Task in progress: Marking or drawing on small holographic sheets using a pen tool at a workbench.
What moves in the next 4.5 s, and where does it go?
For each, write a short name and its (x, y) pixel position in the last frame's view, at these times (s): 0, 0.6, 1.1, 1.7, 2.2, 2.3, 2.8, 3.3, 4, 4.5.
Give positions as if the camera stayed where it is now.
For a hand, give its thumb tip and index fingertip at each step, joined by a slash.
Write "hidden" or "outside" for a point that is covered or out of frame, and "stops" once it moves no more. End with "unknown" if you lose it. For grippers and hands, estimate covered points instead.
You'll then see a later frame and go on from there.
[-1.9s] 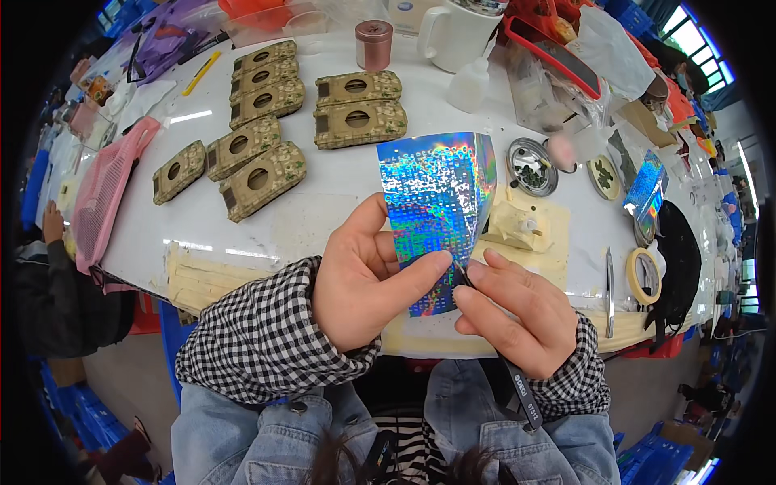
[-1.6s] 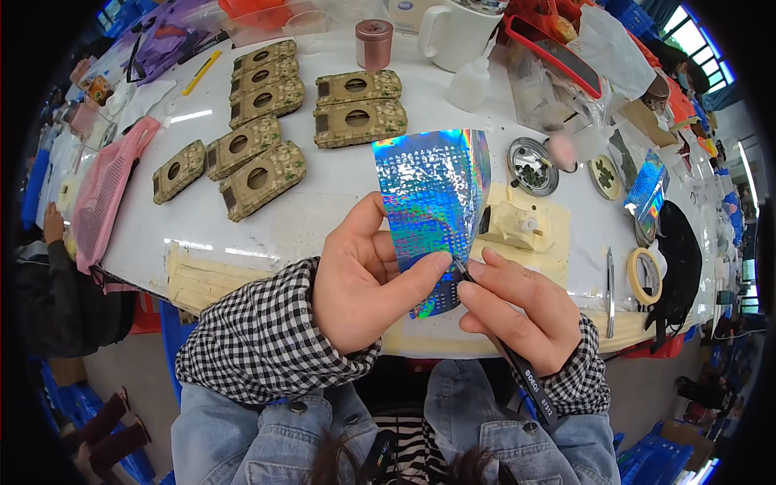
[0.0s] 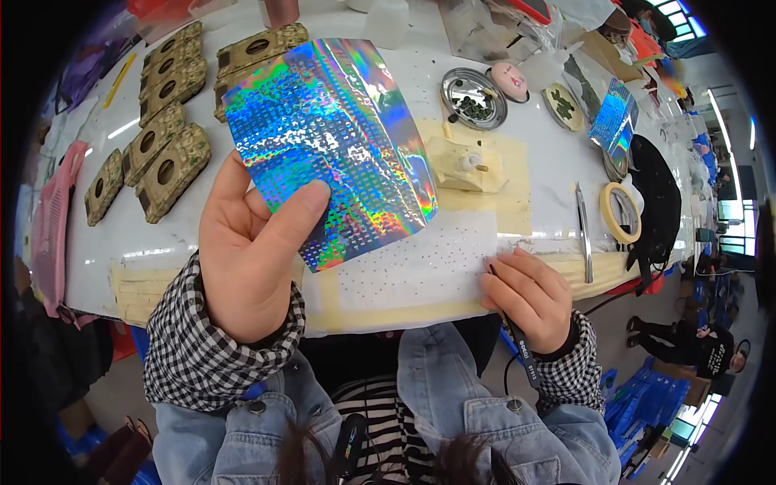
blue holographic sticker sheet: (332, 152) (322, 147) (351, 159) (343, 163) (337, 166) (336, 169) (342, 174) (343, 174) (343, 157) (346, 158)
black tweezers: (512, 325) (556, 319) (474, 321) (466, 311) (465, 313) (460, 313) (450, 318) (455, 318) (519, 307) (551, 289)
left hand: (313, 191)/(296, 128) (329, 202)/(327, 152) (343, 209)/(322, 157) (349, 218)/(322, 158) (349, 219)/(322, 159) (349, 218)/(324, 159) (348, 214)/(329, 156) (348, 214)/(329, 155) (323, 193)/(302, 142) (323, 194)/(300, 143)
right hand: (483, 298)/(490, 276) (501, 309)/(522, 260) (399, 287)/(389, 242) (399, 284)/(386, 238) (396, 282)/(387, 235) (393, 283)/(384, 236) (388, 285)/(382, 245) (393, 286)/(385, 242) (486, 278)/(492, 251) (500, 279)/(511, 241)

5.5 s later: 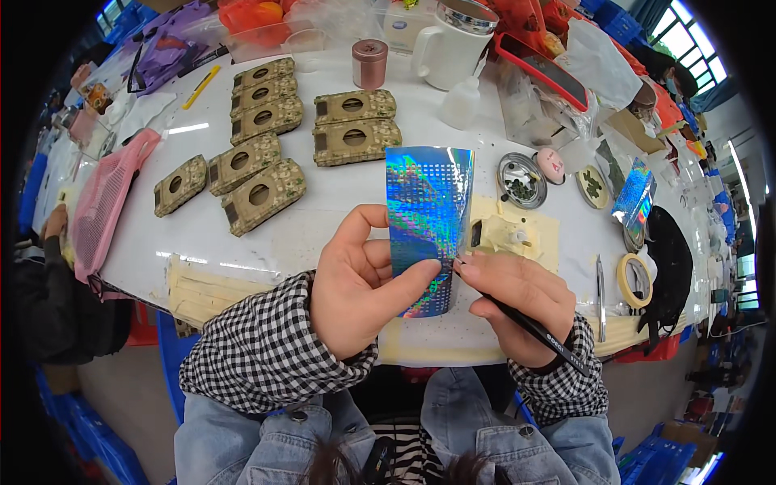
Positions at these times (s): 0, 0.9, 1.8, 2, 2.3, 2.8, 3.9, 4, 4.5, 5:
blue holographic sticker sheet: (428, 228) (421, 232) (423, 232) (423, 232) (423, 233) (422, 232) (421, 217) (420, 218) (426, 219) (427, 209)
black tweezers: (524, 321) (487, 347) (489, 352) (489, 352) (488, 352) (488, 352) (543, 352) (547, 349) (566, 346) (601, 401)
left hand: (429, 265)/(410, 220) (426, 265)/(414, 223) (427, 268)/(414, 222) (427, 266)/(413, 223) (427, 267)/(413, 224) (428, 267)/(413, 224) (402, 244)/(388, 198) (403, 243)/(388, 197) (401, 243)/(395, 195) (409, 234)/(399, 195)
right hand: (466, 308)/(465, 268) (449, 315)/(452, 283) (447, 319)/(450, 288) (448, 317)/(451, 287) (447, 317)/(450, 287) (447, 320)/(451, 287) (518, 332)/(524, 310) (519, 331)/(526, 309) (532, 333)/(542, 306) outside

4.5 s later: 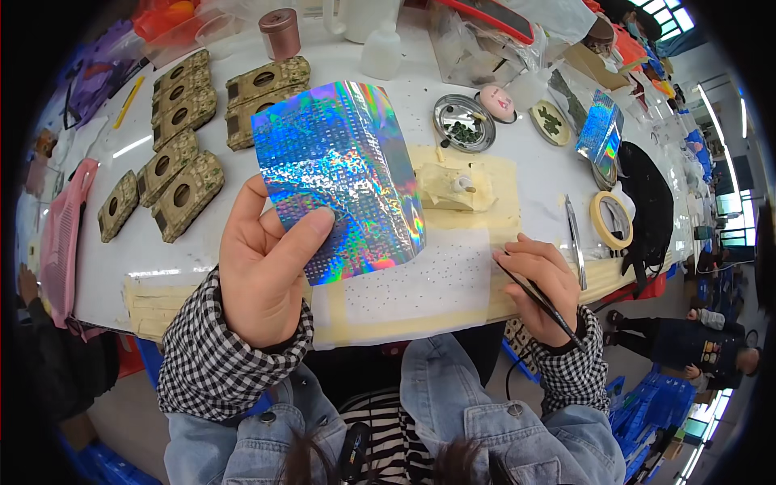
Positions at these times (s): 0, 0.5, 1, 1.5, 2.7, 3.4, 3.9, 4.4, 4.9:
black tweezers: (540, 301) (587, 368) (644, 480) hidden (477, 274) (470, 279) (460, 291) (445, 301) (443, 304)
left hand: (314, 216)/(304, 164) (318, 203)/(307, 163) (324, 207)/(310, 163) (331, 212)/(318, 167) (354, 201)/(351, 150) (356, 205)/(332, 150) (356, 205)/(334, 153) stops
right hand: (498, 290)/(504, 258) outside outside outside/(552, 471) (409, 282)/(397, 219) (405, 282)/(393, 222) (399, 275)/(386, 224) (389, 282)/(381, 230) (390, 282)/(379, 235)

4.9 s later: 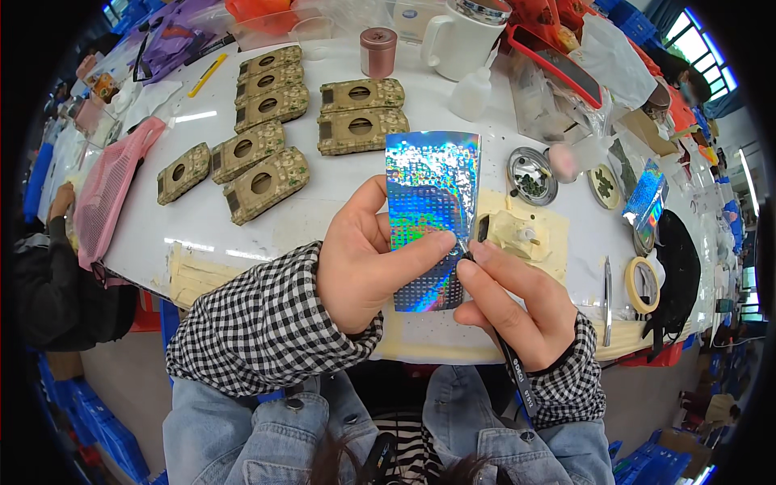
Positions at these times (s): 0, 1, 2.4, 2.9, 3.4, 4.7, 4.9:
blue holographic sticker sheet: (432, 218) hidden (434, 209) (434, 204) (435, 203) (445, 215) (444, 213)
black tweezers: (501, 335) (500, 337) (581, 315) (582, 295) (577, 302) (517, 337) (516, 338)
right hand: (457, 308)/(463, 266) (454, 307)/(465, 263) (546, 310)/(533, 292) (560, 285)/(541, 289) (553, 291)/(535, 294) (467, 311)/(476, 269) (464, 313)/(475, 268)

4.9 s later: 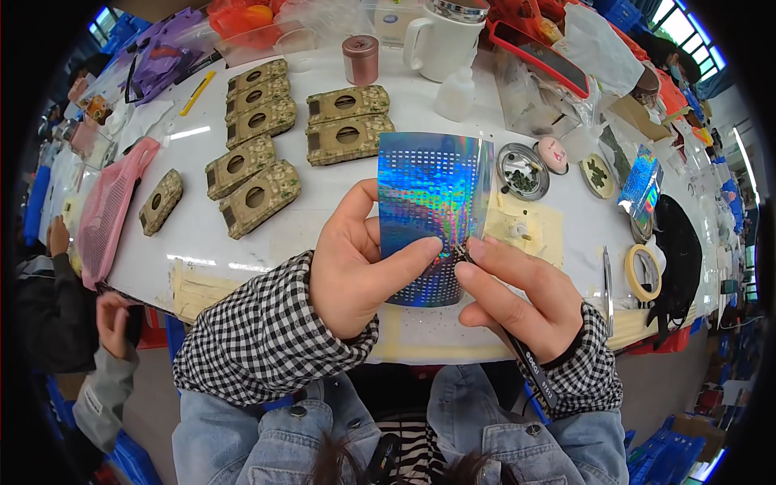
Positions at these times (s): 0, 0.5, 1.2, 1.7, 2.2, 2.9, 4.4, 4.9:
black tweezers: (510, 335) (511, 330) (516, 330) (506, 342) (514, 336) (516, 337) (557, 332) (578, 330)
left hand: (432, 243)/(415, 189) (433, 242)/(420, 189) (435, 247)/(424, 196) (435, 249)/(427, 194) (435, 251)/(428, 194) (437, 253)/(430, 196) (413, 224)/(405, 175) (419, 230)/(406, 183)
right hand: (458, 313)/(464, 268) (459, 313)/(465, 265) (466, 313)/(468, 269) (457, 316)/(462, 272) (464, 321)/(467, 275) (465, 320)/(469, 277) (527, 324)/(535, 296) (534, 332)/(549, 281)

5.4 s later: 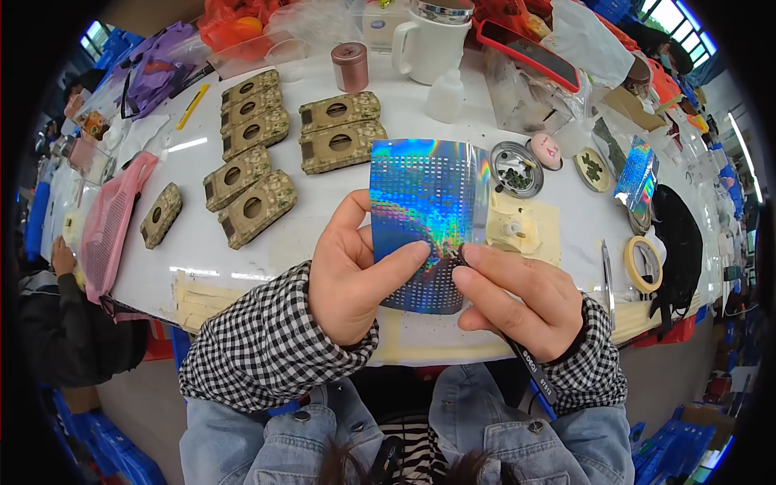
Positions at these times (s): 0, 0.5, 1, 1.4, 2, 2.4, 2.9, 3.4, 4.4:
black tweezers: (508, 336) (512, 329) (500, 339) (500, 339) (515, 334) (542, 339) (543, 355) (564, 344) (514, 342)
left hand: (420, 244)/(407, 198) (420, 242)/(408, 195) (422, 243)/(413, 196) (423, 243)/(413, 197) (424, 247)/(415, 195) (420, 236)/(408, 191) (410, 229)/(398, 185) (409, 226)/(398, 181) (425, 244)/(409, 198)
right hand: (461, 314)/(465, 273) (464, 314)/(467, 268) (457, 315)/(458, 273) (456, 313)/(465, 273) (466, 319)/(467, 276) (496, 329)/(499, 286) (522, 338)/(529, 312) (538, 331)/(543, 318) (463, 331)/(473, 287)

